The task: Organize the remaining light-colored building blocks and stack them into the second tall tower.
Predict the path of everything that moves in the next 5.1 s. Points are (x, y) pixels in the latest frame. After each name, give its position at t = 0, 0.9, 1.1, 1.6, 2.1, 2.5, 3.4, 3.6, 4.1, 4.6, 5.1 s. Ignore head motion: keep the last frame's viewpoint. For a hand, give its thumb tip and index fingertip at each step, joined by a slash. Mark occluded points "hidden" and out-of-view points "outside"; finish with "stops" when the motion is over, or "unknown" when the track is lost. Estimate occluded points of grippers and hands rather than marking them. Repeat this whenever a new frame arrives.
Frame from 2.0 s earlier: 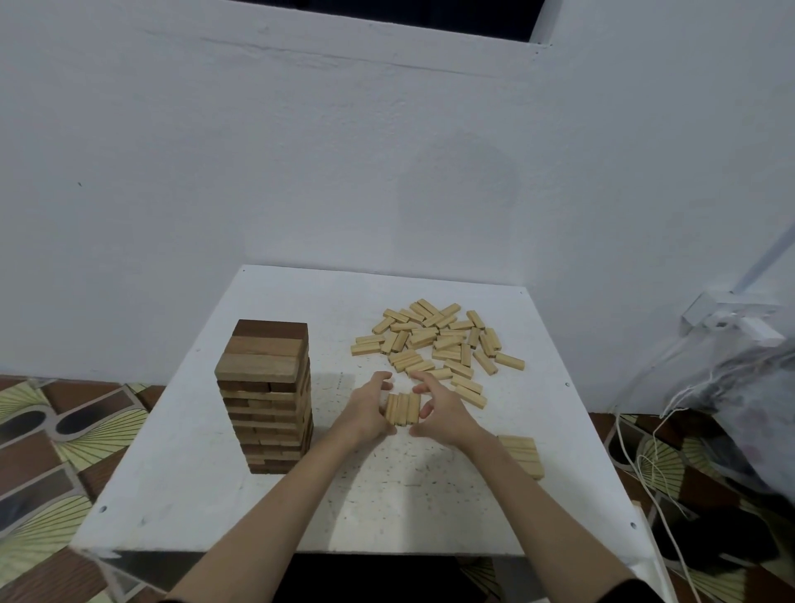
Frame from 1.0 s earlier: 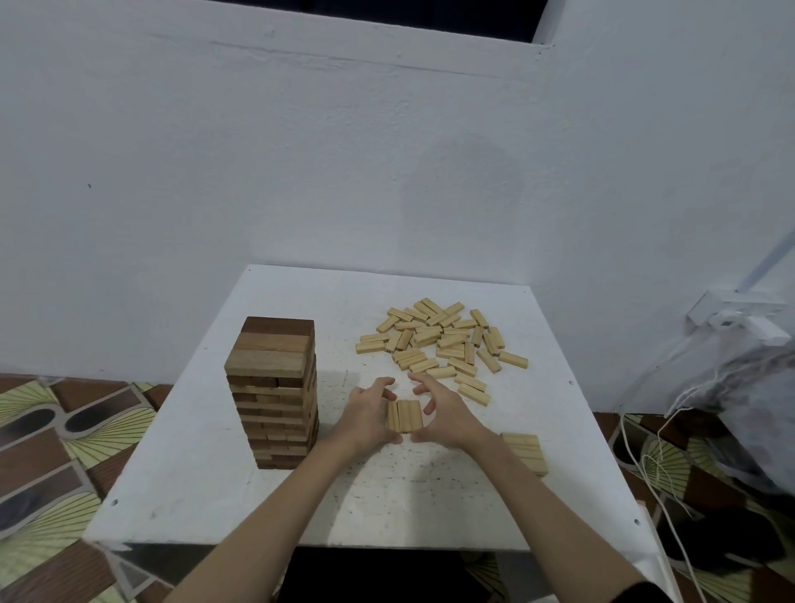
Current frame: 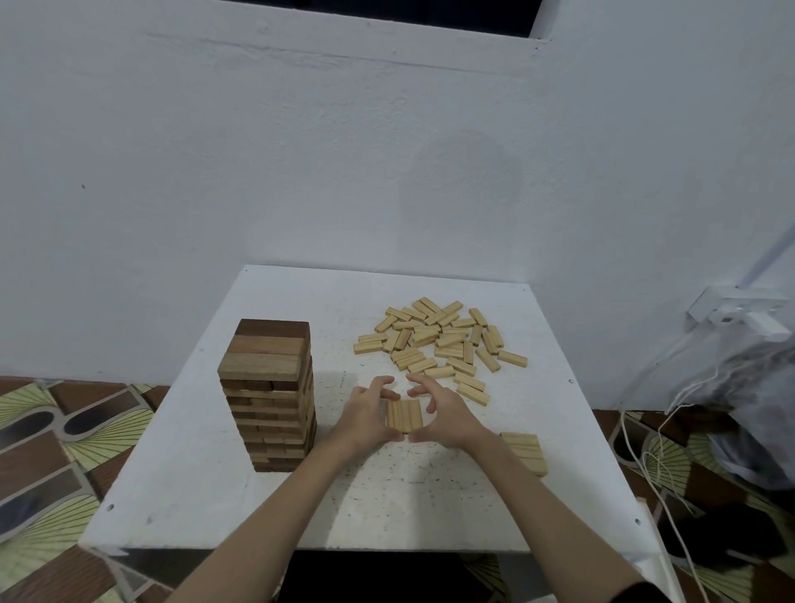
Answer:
row of three light wooden blocks: (405, 415) (408, 421) (411, 421) (463, 414) (524, 437) (527, 446) stops
left hand: (405, 438)/(395, 377) (412, 444)/(400, 383) (416, 444)/(404, 383) (473, 438)/(454, 372) (548, 459)/(511, 387) (555, 468)/(515, 394) (551, 472)/(514, 399) (547, 478)/(512, 397) (533, 472)/(512, 392) (531, 469)/(513, 395) (526, 471)/(505, 393)
right hand: (404, 438)/(405, 374) (408, 445)/(407, 390) (409, 445)/(409, 391) (463, 438)/(460, 378) (524, 458)/(520, 397) (527, 466)/(524, 406) (524, 468)/(520, 409) (525, 468)/(521, 402) (531, 471)/(518, 403) (528, 470)/(516, 404) (523, 475)/(510, 403)

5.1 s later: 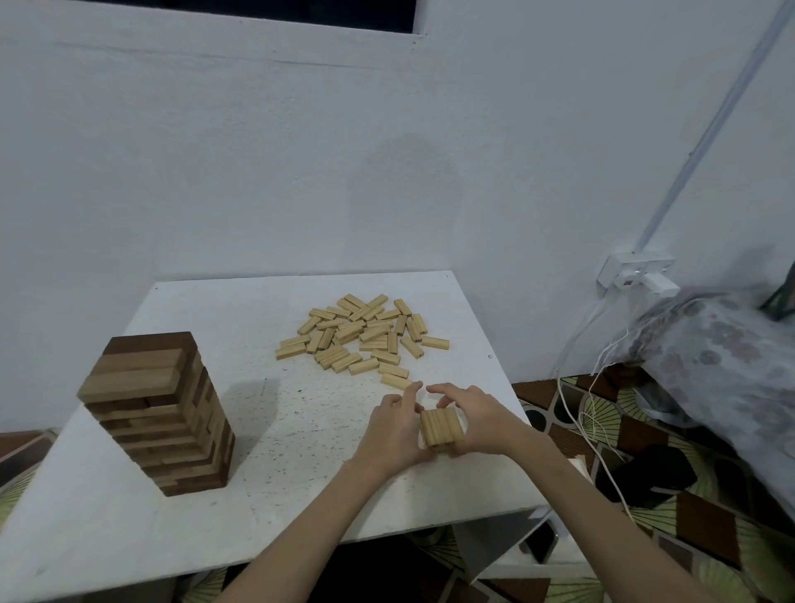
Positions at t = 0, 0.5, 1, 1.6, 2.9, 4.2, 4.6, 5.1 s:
left hand: (443, 447)/(421, 376) (441, 446)/(421, 378) (401, 445)/(395, 388) (388, 409)/(385, 406) (396, 377)/(412, 394) (402, 384)/(421, 408) (406, 383)/(426, 407) (434, 386)/(428, 424)
right hand: (442, 451)/(426, 385) (438, 451)/(423, 385) (462, 430)/(444, 370) (441, 371)/(499, 376) (477, 371)/(463, 408) (478, 377)/(464, 421) (478, 382)/(453, 415) (471, 382)/(452, 424)

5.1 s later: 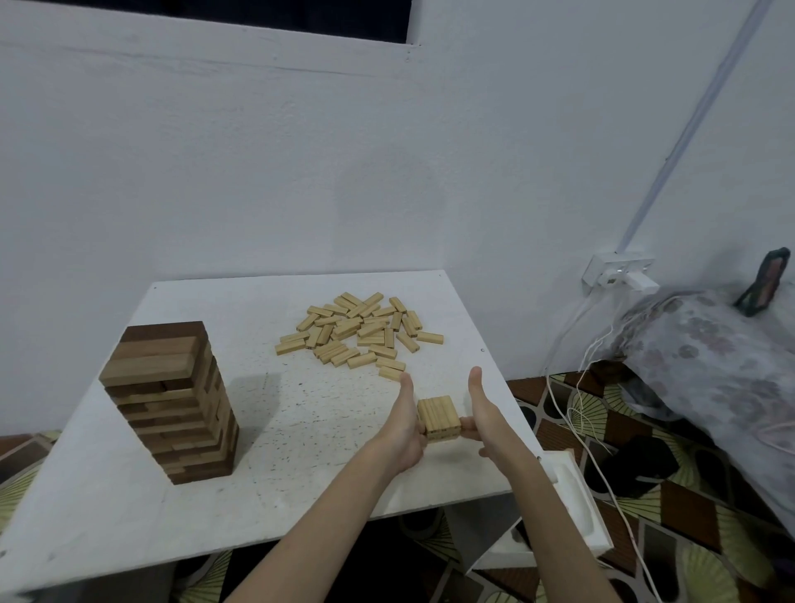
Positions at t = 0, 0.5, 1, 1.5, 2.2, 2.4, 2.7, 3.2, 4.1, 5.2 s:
row of three light wooden blocks: (384, 366) (384, 366) (384, 366) (384, 366) (384, 366) (384, 366) (384, 366) (384, 366) (385, 374) (355, 390)
left hand: (432, 371)/(426, 410) (393, 413)/(400, 410) (383, 363)/(396, 407) (398, 361)/(414, 408) (402, 370)/(431, 415) (403, 370)/(425, 415) (398, 364)/(399, 386) (320, 391)/(327, 382) (353, 370)/(358, 359) (364, 405)/(342, 361)
right hand: (466, 372)/(448, 413) (462, 373)/(473, 359) (467, 349)/(465, 378) (465, 352)/(464, 382) (466, 361)/(462, 393) (467, 362)/(462, 395) (453, 346)/(452, 372) (383, 385)/(376, 375) (407, 380)/(398, 367) (375, 392)/(370, 357)

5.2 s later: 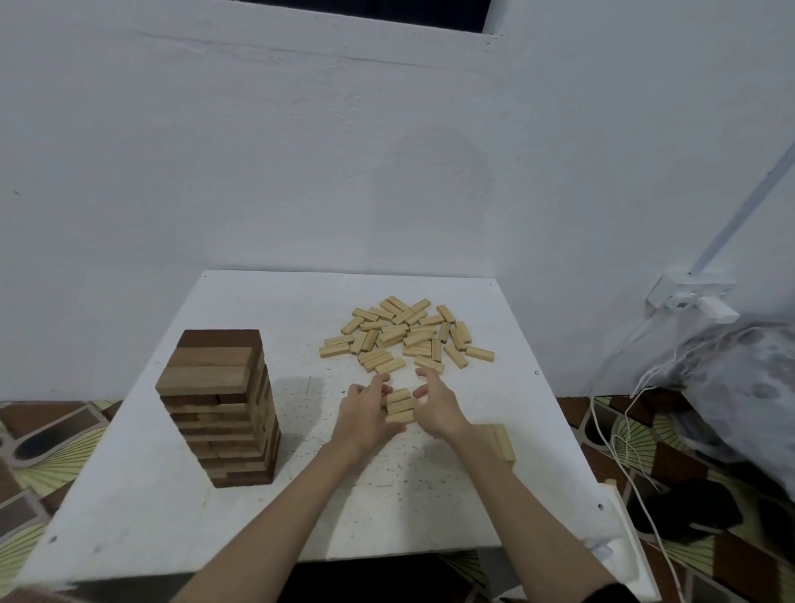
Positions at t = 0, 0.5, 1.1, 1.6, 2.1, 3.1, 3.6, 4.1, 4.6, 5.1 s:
row of three light wooden blocks: (400, 405) (387, 416) (374, 424) stops
left hand: (408, 422)/(387, 372) (391, 435)/(379, 381) (370, 451)/(348, 393) (363, 439)/(347, 397) (363, 434)/(346, 396) stops
right hand: (421, 409)/(416, 370) (405, 420)/(402, 383) (405, 432)/(401, 393) (394, 435)/(397, 395) (406, 426)/(398, 391) (398, 428)/(396, 401) stops

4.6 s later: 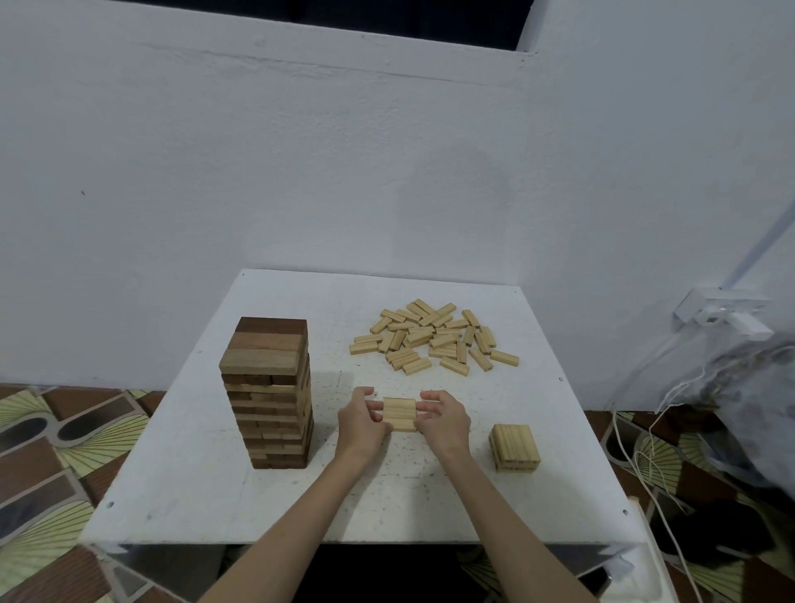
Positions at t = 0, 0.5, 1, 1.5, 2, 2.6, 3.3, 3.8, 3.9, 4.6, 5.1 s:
row of three light wooden blocks: (400, 414) (399, 414) (399, 415) (399, 416) (401, 414) (455, 398) (528, 437) (520, 437) stops
left hand: (386, 426)/(373, 390) (390, 427)/(370, 391) (388, 429)/(366, 394) (390, 428)/(370, 396) (391, 425)/(371, 396) (447, 408)/(421, 376) (522, 451)/(493, 414) (517, 443)/(487, 414) (518, 445)/(488, 416) (515, 449)/(487, 419) (489, 405)/(478, 415)
right hand: (425, 424)/(421, 401) (424, 425)/(420, 402) (422, 426)/(420, 404) (423, 423)/(422, 402) (424, 425)/(423, 406) (477, 405)/(480, 381) (549, 449)/(552, 422) (540, 450)/(543, 421) (542, 452)/(542, 422) (537, 450)/(541, 423) (559, 425)/(559, 417)

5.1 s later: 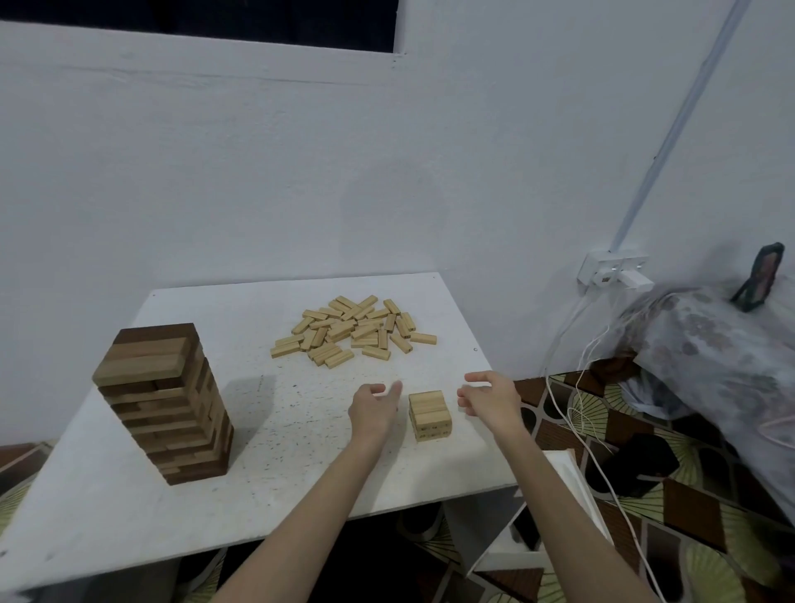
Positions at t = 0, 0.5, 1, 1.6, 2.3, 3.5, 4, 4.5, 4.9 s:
left hand: (399, 380)/(392, 392) (390, 352)/(398, 388) (397, 355)/(396, 380) (397, 351)/(409, 378) (437, 435)/(416, 359) (436, 430)/(415, 360) (447, 429)/(420, 359) (373, 378)/(348, 353) (329, 359)/(320, 349)
right hand: (464, 388)/(465, 381) (455, 353)/(453, 385) (453, 349)/(454, 378) (456, 343)/(455, 367) (441, 439)/(424, 360) (434, 433)/(418, 363) (433, 431)/(421, 361) (436, 401)/(434, 352) (387, 342)/(403, 326)

